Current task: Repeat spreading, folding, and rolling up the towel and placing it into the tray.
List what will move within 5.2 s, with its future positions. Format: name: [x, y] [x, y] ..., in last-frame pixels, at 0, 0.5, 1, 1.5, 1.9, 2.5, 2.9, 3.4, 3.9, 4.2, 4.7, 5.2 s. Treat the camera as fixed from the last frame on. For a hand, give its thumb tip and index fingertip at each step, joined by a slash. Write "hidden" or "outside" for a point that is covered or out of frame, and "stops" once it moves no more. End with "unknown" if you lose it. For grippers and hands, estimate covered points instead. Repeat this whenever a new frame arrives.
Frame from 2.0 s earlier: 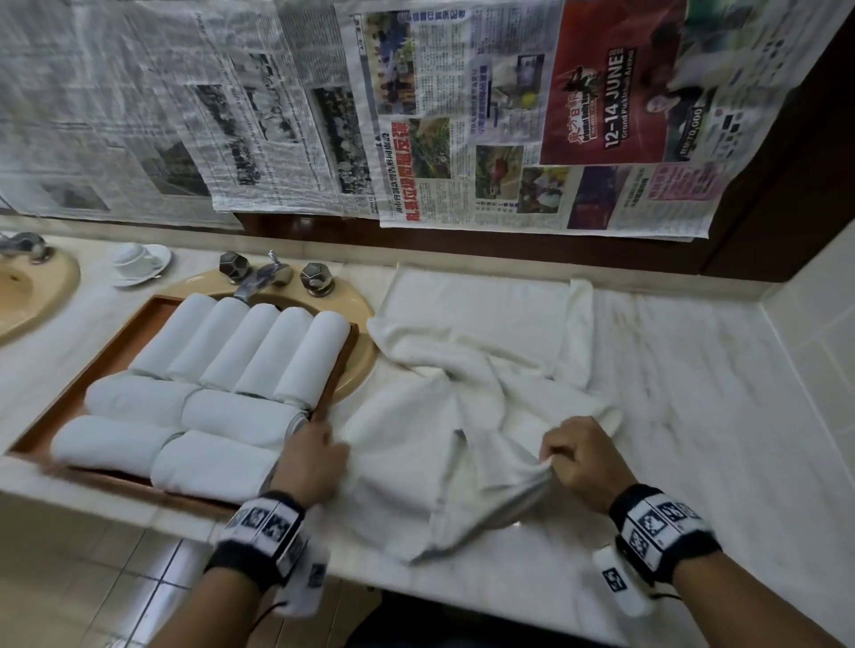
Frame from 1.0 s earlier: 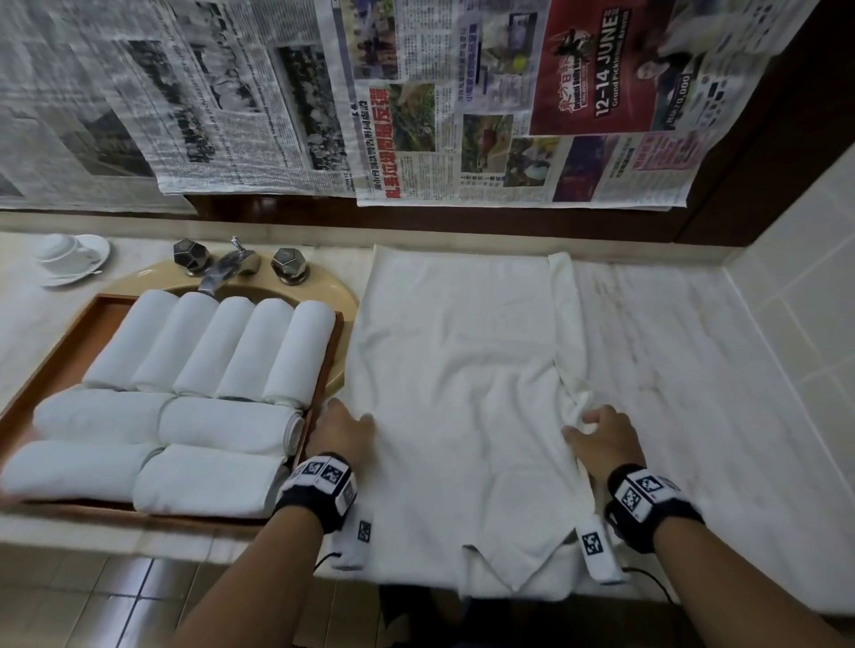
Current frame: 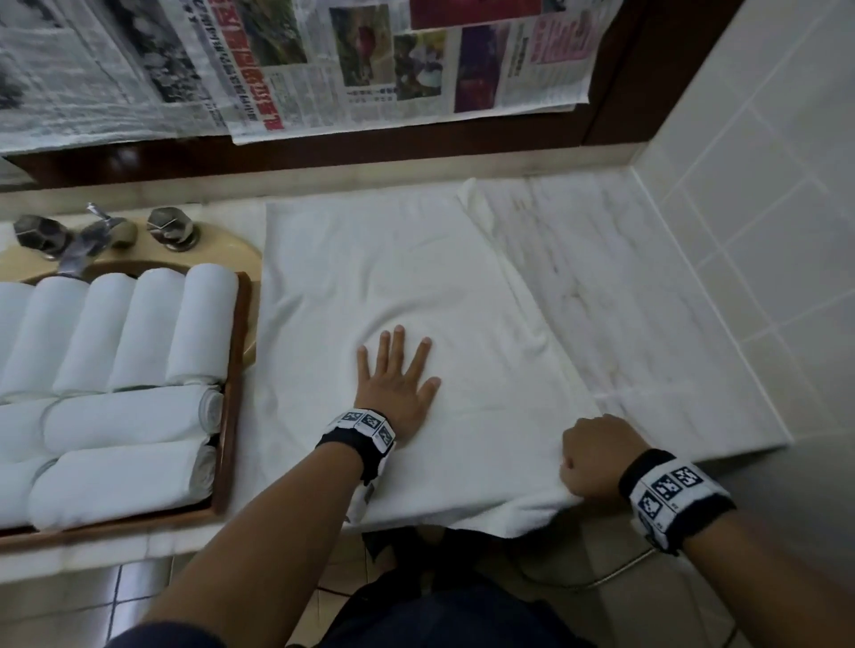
white hand towel: [407, 347] [411, 338] [419, 341] [415, 333] [407, 312] [418, 315] [436, 309] [418, 321] [425, 325] [426, 333] stops
left hand: [434, 378]/[424, 338] [434, 379]/[425, 339] [436, 395]/[426, 353] [354, 323]/[322, 294] [388, 282]/[367, 250] [405, 241]/[393, 214] [357, 217]/[335, 196] [412, 270]/[398, 240] [420, 346]/[401, 312] [363, 369]/[337, 333] [384, 378]/[348, 345] [486, 345]/[458, 318]
right hand: [563, 462]/[584, 467] [542, 416]/[576, 378] [499, 351]/[522, 318] [476, 299]/[501, 273] [419, 283]/[424, 251] [412, 248]/[406, 221] [492, 205]/[496, 186] [413, 275]/[408, 245] [444, 340]/[440, 312] [495, 344]/[501, 311] [489, 361]/[501, 321] [527, 277]/[543, 251]

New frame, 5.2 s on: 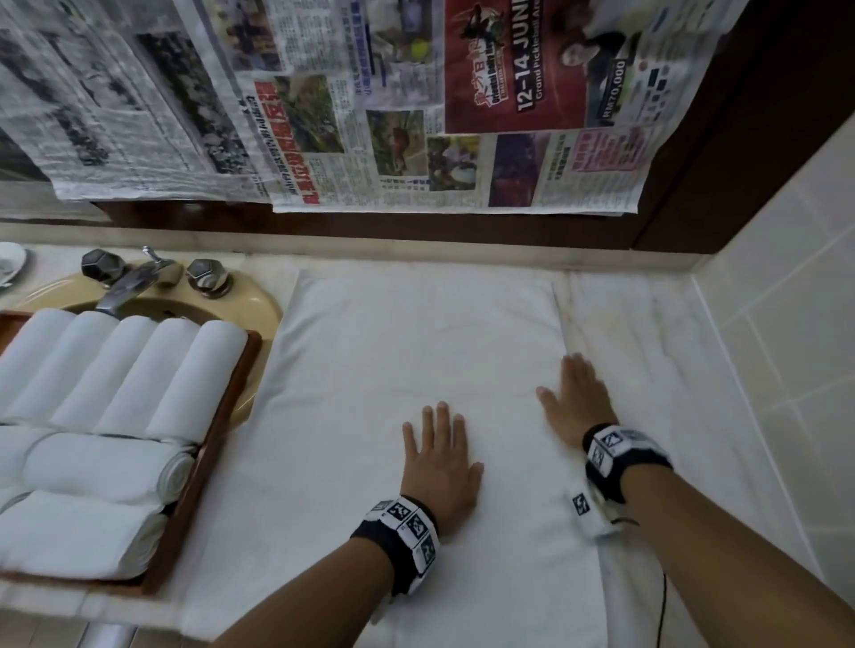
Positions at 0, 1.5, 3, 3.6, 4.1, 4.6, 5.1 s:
white hand towel: [421, 434] [458, 399] [384, 375] [388, 401] [363, 424] [343, 448] [334, 432]
left hand: [478, 461]/[458, 418] [593, 353]/[589, 348] [319, 301]/[321, 313] [358, 309]/[360, 283] [296, 409]/[286, 399] [289, 438]/[291, 435] [287, 418]/[284, 437]
right hand: [545, 386]/[569, 359] [608, 294]/[611, 287] [404, 270]/[398, 262] [406, 334]/[416, 305] [392, 434]/[400, 432] [350, 466]/[360, 481] [331, 440]/[335, 436]

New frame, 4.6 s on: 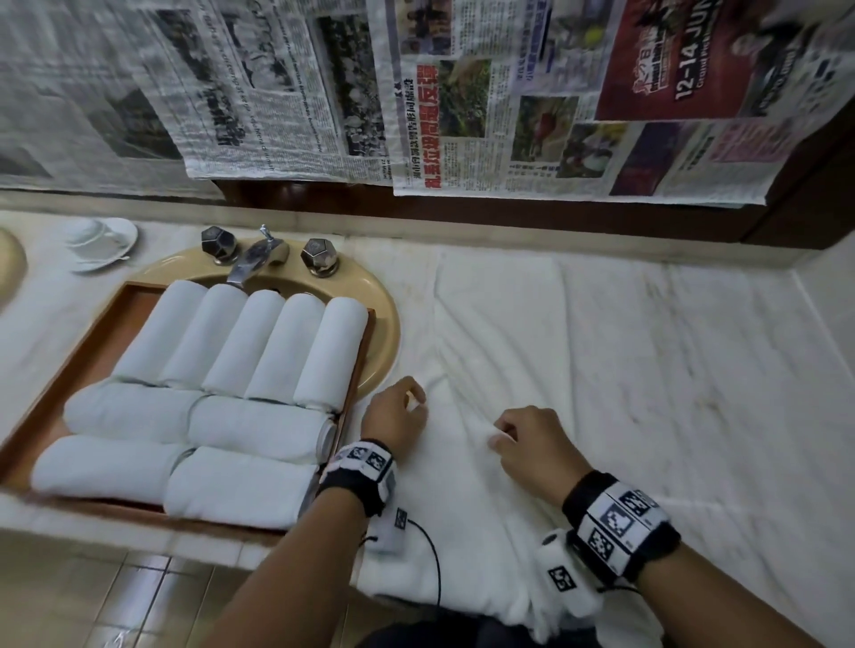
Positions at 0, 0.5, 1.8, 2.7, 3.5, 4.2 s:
white hand towel: [481, 421] [464, 407] [496, 383] [507, 387] [503, 435] [491, 419]
left hand: [420, 411]/[423, 407] [418, 391]/[413, 409] [486, 354]/[474, 313] [440, 348]/[436, 335] [418, 473]/[417, 458] [421, 462]/[396, 476]
right hand: [497, 437]/[506, 451] [468, 413]/[463, 411] [510, 368]/[528, 331] [581, 363]/[576, 361] [606, 421]/[607, 424] [472, 587]/[469, 562]

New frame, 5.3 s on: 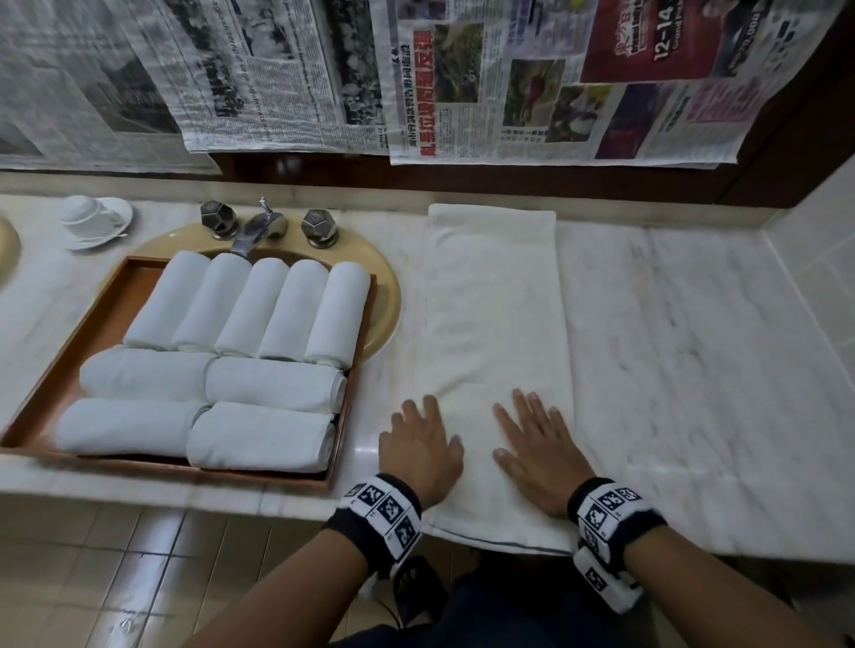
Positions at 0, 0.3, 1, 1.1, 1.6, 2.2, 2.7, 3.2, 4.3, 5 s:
white hand towel: [494, 361] [494, 361] [497, 367] [499, 362] [497, 349] [496, 313] [497, 310] [498, 311] [497, 295] [499, 304]
left hand: [454, 432]/[431, 404] [432, 461]/[416, 429] [443, 429]/[417, 385] [489, 431]/[477, 381] [503, 387]/[497, 346] [485, 282]/[470, 255] [464, 373]/[462, 354] [465, 422]/[469, 418] [483, 368]/[480, 365] [484, 385]/[486, 385]
right hand: [501, 447]/[502, 402] [507, 449]/[510, 402] [531, 434]/[559, 395] [521, 421]/[547, 379] [513, 379]/[516, 342] [514, 292]/[521, 262] [527, 379]/[522, 378] [513, 407]/[511, 410] [509, 402]/[511, 399] [507, 417]/[514, 412]

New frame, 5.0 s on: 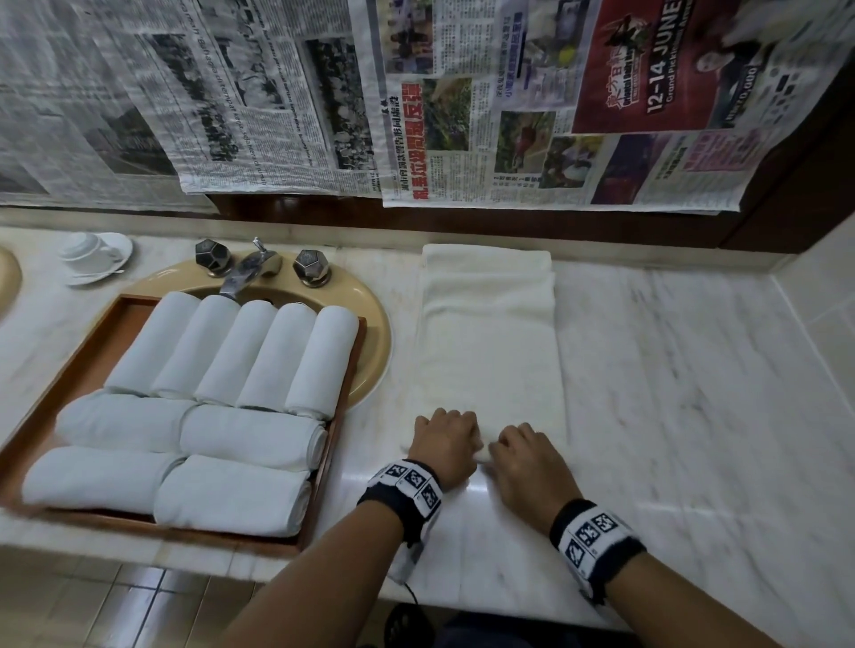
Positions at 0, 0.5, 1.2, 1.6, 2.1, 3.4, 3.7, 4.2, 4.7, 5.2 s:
white hand towel: [489, 354] [489, 345] [490, 333] [491, 334] [490, 359] [489, 327] [491, 324] [491, 372] [491, 359] [493, 346]
left hand: [472, 440]/[473, 441] [463, 452]/[467, 446] [468, 425]/[467, 419] [483, 396]/[471, 394] [474, 443]/[467, 441] [466, 394]/[471, 384] [476, 363]/[467, 364] [465, 470]/[470, 450] [483, 426]/[472, 424] [485, 387]/[473, 389]
right hand: [495, 476]/[502, 471] [492, 431]/[495, 431] [492, 404]/[496, 401] [503, 422]/[495, 410] [500, 473]/[498, 456] [488, 386]/[490, 376] [502, 410]/[492, 380] [489, 453]/[487, 436] [493, 421]/[491, 412] [500, 419]/[495, 411]

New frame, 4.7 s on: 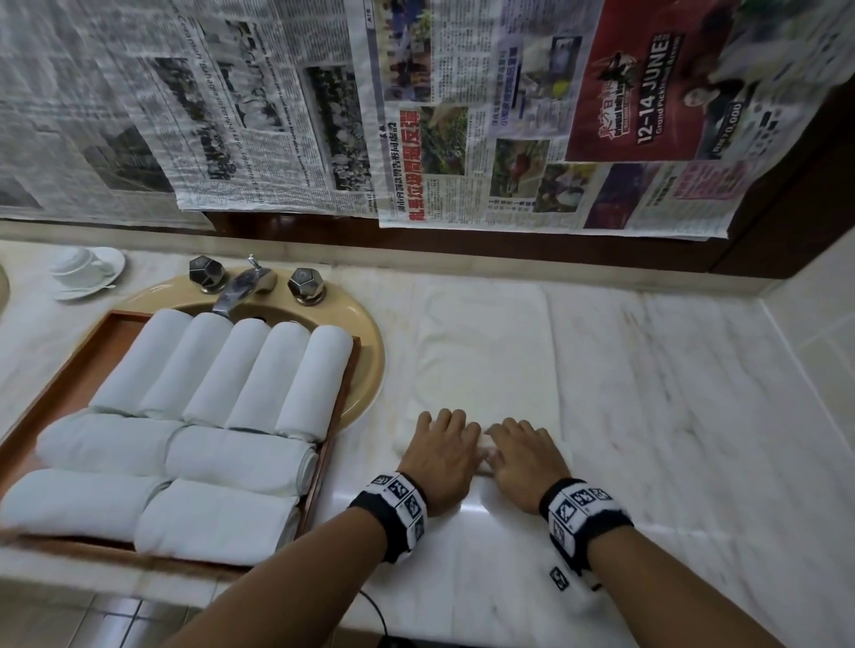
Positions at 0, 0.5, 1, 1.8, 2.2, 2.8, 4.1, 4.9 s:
white hand towel: [485, 381] [488, 368] [489, 353] [489, 399] [488, 415] [492, 416] [503, 439] [480, 389]
left hand: [477, 450]/[466, 448] [479, 409]/[466, 411] [475, 385]/[469, 387] [479, 419]/[462, 417] [485, 462]/[474, 443] [485, 426]/[470, 424] [497, 436]/[485, 415] [463, 378]/[454, 396]
right hand: [487, 444]/[485, 435] [494, 443]/[489, 433] [490, 402]/[493, 396] [496, 456]/[501, 432] [501, 427]/[504, 436] [493, 436]/[496, 423] [520, 480]/[520, 425] [476, 424]/[495, 392]

